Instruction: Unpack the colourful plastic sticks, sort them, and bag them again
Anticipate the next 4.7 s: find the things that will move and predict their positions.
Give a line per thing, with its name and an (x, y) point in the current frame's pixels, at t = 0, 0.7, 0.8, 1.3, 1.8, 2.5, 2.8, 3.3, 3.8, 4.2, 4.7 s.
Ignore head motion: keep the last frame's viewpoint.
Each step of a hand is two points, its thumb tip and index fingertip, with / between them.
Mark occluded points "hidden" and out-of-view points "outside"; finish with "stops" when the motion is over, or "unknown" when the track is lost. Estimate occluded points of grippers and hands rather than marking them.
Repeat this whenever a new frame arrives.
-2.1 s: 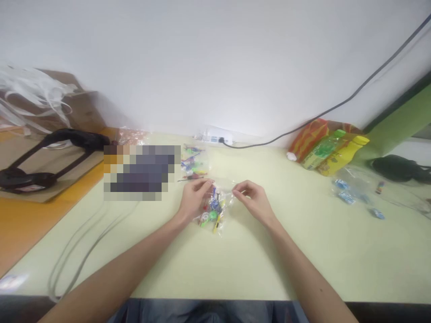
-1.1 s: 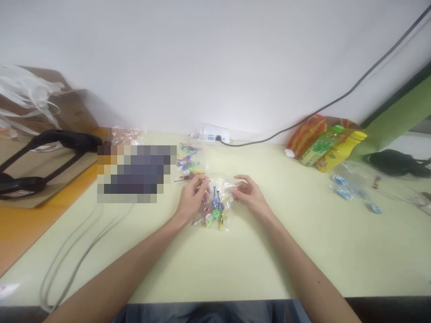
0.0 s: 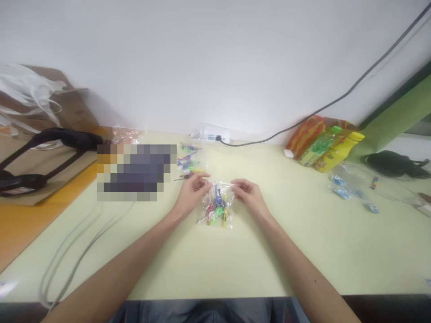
clear plastic zip bag: (217, 205) (211, 212) (211, 213) (212, 221) (211, 226) (213, 223) (214, 222) (217, 217) (219, 214) (220, 210) (215, 202)
bunch of colourful plastic sticks: (218, 210) (213, 216) (213, 218) (214, 223) (214, 228) (215, 225) (215, 225) (218, 222) (221, 218) (222, 214) (216, 205)
red plastic stick: hidden hidden hidden (202, 226) (201, 231) (202, 228) (203, 227) (206, 224) (211, 222) (212, 218) (207, 207)
left hand: (214, 185)/(211, 178) (221, 193)/(218, 183) (221, 194)/(219, 184) (221, 198)/(222, 185) (218, 204)/(224, 189) (217, 203)/(223, 189) (216, 201)/(221, 187) (214, 198)/(217, 184) (216, 194)/(214, 183) (214, 190)/(211, 181) (207, 183)/(204, 175)
right hand: (232, 186)/(232, 185) (224, 194)/(224, 189) (223, 195)/(223, 193) (223, 200)/(223, 200) (221, 205)/(221, 203) (223, 203)/(223, 202) (225, 203)/(224, 202) (227, 201)/(227, 200) (231, 198)/(230, 198) (237, 193)/(236, 193) (242, 193)/(240, 191)

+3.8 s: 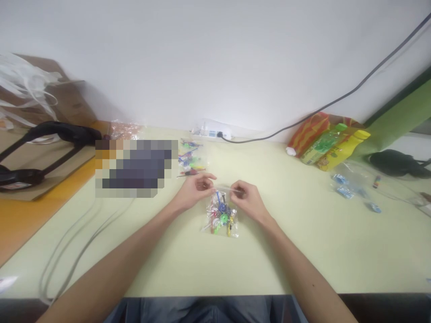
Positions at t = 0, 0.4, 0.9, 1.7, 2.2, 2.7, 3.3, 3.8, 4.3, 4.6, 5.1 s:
clear plastic zip bag: (221, 212) (222, 208) (217, 200) (204, 185) (206, 185) (200, 174) (202, 171) (197, 166) (212, 183) (220, 189) (219, 191)
bunch of colourful plastic sticks: (223, 216) (223, 212) (218, 203) (204, 188) (205, 189) (198, 175) (196, 175) (191, 169) (206, 183) (214, 190) (212, 193)
red plastic stick: (212, 220) (213, 216) (208, 205) (196, 190) hidden hidden hidden hidden hidden hidden hidden
left hand: (218, 192)/(216, 181) (216, 188)/(212, 179) (209, 181)/(205, 172) (196, 167)/(191, 152) (216, 202)/(213, 170) (191, 172)/(196, 157) (199, 186)/(200, 164) (192, 177)/(193, 160) (205, 191)/(213, 172) (212, 199)/(222, 180) (207, 201)/(217, 181)
right hand: (233, 196)/(232, 195) (239, 191)/(238, 191) (244, 191)/(242, 189) (211, 217)/(204, 203) (221, 203)/(216, 202) (212, 212)/(201, 206) (217, 208)/(206, 206) (217, 208)/(206, 205) (220, 195)/(228, 183) (225, 194)/(228, 182) (234, 190)/(234, 184)

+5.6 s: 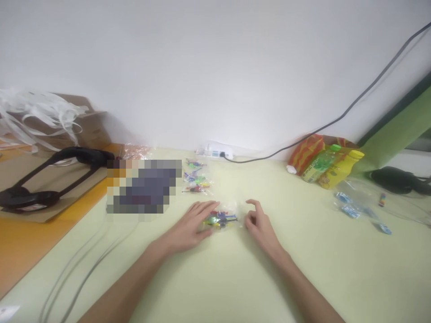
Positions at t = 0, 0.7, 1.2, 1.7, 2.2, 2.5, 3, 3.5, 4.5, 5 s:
clear plastic zip bag: (225, 218) (222, 245) (221, 222) (219, 199) (247, 206) (245, 203) (234, 202) (219, 178) (197, 182) (208, 189)
bunch of colourful plastic sticks: (218, 220) (215, 242) (260, 243) (260, 243) (260, 243) (260, 243) (260, 243) (260, 243) (257, 243) (254, 244)
left hand: (211, 230)/(220, 204) (200, 249)/(219, 221) (206, 238)/(233, 209) (202, 207)/(210, 177) (235, 216)/(245, 195) (231, 202)/(222, 183) (216, 194)/(210, 189) (208, 192)/(201, 183) (181, 184)/(182, 177) (206, 203)/(210, 190)
right hand: (248, 219)/(245, 206) (260, 206)/(258, 197) (264, 209)/(261, 199) (269, 198)/(260, 200) (262, 204)/(263, 192) (266, 200)/(267, 192) (255, 206)/(259, 194) (227, 206)/(229, 208) (256, 262)/(256, 219) (250, 256)/(245, 226)

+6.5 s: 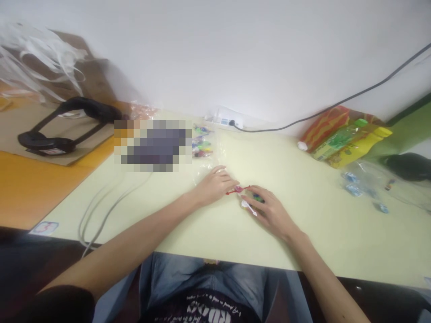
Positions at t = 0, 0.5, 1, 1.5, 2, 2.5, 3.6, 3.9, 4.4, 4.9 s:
clear plastic zip bag: (213, 164) (213, 164) (213, 164) (213, 164) (213, 164) (213, 164) (213, 164) (212, 158) (211, 154) (211, 154)
bunch of colourful plastic sticks: (257, 199) (257, 200) (256, 202) (253, 204) (261, 205) (262, 204) (274, 201) stops
red plastic stick: (237, 190) (243, 192) (242, 194) (243, 195) (236, 196) (230, 196) (231, 183) (231, 183) (232, 178) (229, 178)
small red round plastic piece: (238, 190) (239, 192) (240, 195) (239, 195) (237, 196) (229, 193) (230, 183) (231, 184) (231, 181) (230, 180)
white plastic stick: (248, 206) (249, 206) (248, 206) (247, 202) (249, 200) (254, 200) hidden hidden hidden hidden
small white round plastic piece: (245, 205) (245, 204) (246, 205) (248, 203) (254, 202) (258, 200) hidden hidden hidden hidden
left hand: (235, 187)/(239, 187) (240, 196)/(246, 191) (242, 200)/(249, 193) (242, 200)/(245, 196) (238, 199)/(241, 196) (230, 199)/(238, 194) (231, 187)/(235, 176) (221, 175)/(228, 167) (231, 185)/(231, 181) (233, 184)/(230, 182)
right hand: (250, 209)/(240, 198) (251, 209)/(240, 197) (251, 209)/(242, 200) (254, 206)/(244, 199) (257, 204)/(251, 200) (262, 203)/(255, 198) (232, 187)/(229, 184) (232, 187)/(228, 184) (236, 184)/(234, 178) (233, 186)/(231, 183)

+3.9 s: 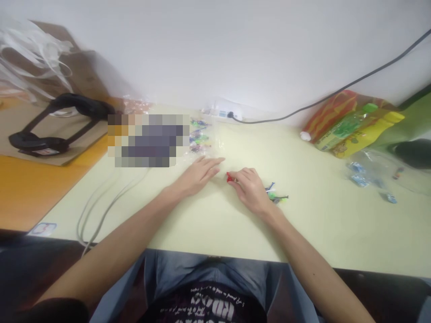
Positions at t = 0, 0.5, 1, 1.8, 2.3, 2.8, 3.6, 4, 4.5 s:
red plastic stick: (230, 178) (230, 173) (228, 173) (230, 175) (230, 173) (265, 157) (223, 191) stops
small red round plastic piece: (230, 179) (230, 176) (228, 174) (230, 177) (230, 174) (216, 167) (221, 186) stops
white plastic stick: hidden hidden hidden hidden hidden (255, 194) (255, 194) (255, 193) (262, 174)
small white round plastic piece: hidden hidden hidden hidden hidden (260, 193) (260, 193) (261, 185) (263, 174)
left hand: (219, 171)/(227, 162) (230, 180)/(230, 176) (231, 179)/(229, 177) (230, 181)/(230, 177) (230, 177)/(230, 174) (217, 169)/(217, 166) (224, 196)/(228, 180) (225, 197)/(229, 185) (222, 194)/(225, 190)
right hand: (231, 182)/(227, 180) (234, 179)/(233, 173) (232, 181)/(229, 178) (234, 181)/(232, 184) (237, 176)/(234, 178) (260, 165)/(258, 169) (254, 167)/(261, 183) (251, 197)/(253, 192) (262, 178)/(263, 179)

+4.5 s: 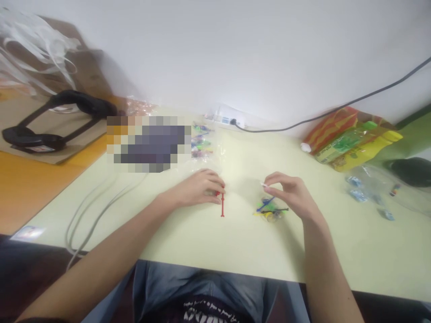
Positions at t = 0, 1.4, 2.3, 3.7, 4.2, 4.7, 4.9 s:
white plastic stick: (265, 186) (261, 186) (258, 192) (238, 199) (234, 197) (237, 192) (251, 180)
small white round plastic piece: (265, 186) (260, 184) (256, 190) (234, 192) stops
left hand: (222, 204)/(225, 198) (225, 193)/(228, 192) (224, 198)/(226, 196) (234, 193)/(235, 192) (231, 192)/(235, 190) (234, 195)/(236, 193) (234, 194)/(237, 190)
right hand: (265, 190)/(265, 190) (261, 178)/(261, 182) (256, 182)/(257, 187) (248, 188)/(247, 200) (234, 195)/(237, 203) (241, 195)/(246, 201) (251, 190)/(255, 195)

